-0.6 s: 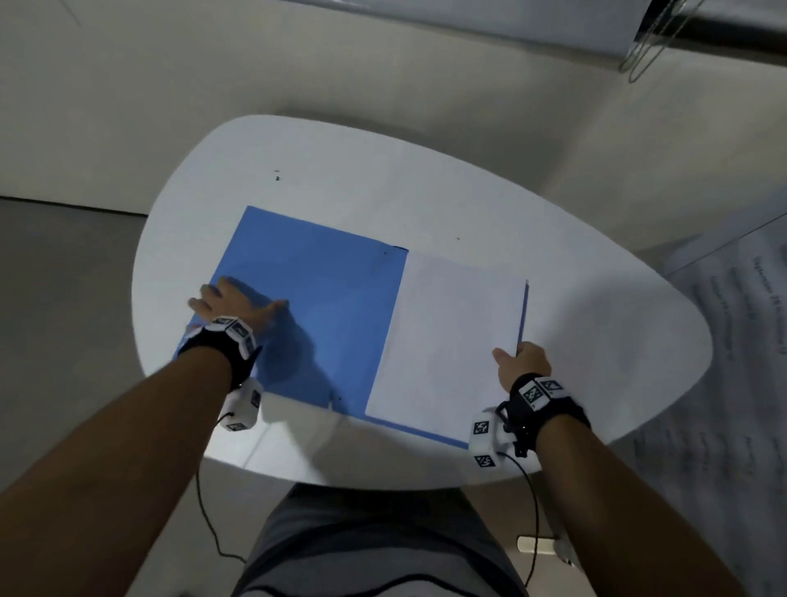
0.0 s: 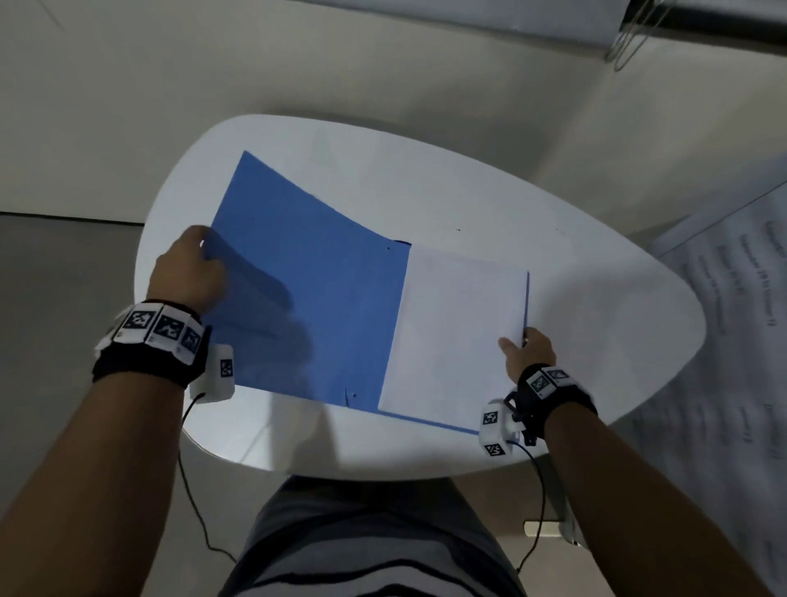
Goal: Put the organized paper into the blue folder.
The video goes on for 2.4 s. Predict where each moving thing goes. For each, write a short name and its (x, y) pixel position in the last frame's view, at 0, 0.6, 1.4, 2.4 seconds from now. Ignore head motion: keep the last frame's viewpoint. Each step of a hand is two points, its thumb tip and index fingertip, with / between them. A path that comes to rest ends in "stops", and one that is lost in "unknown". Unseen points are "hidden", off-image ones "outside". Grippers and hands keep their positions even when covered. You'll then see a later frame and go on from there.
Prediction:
blue folder: (357, 314) (396, 333) (468, 343) (365, 326)
left hand: (205, 266)/(210, 239) (303, 358)/(323, 279) (511, 370)/(521, 354) (332, 335)/(278, 328)
right hand: (503, 339)/(512, 341) (503, 336)/(515, 333) (562, 318)/(531, 335) (429, 341)/(424, 334)

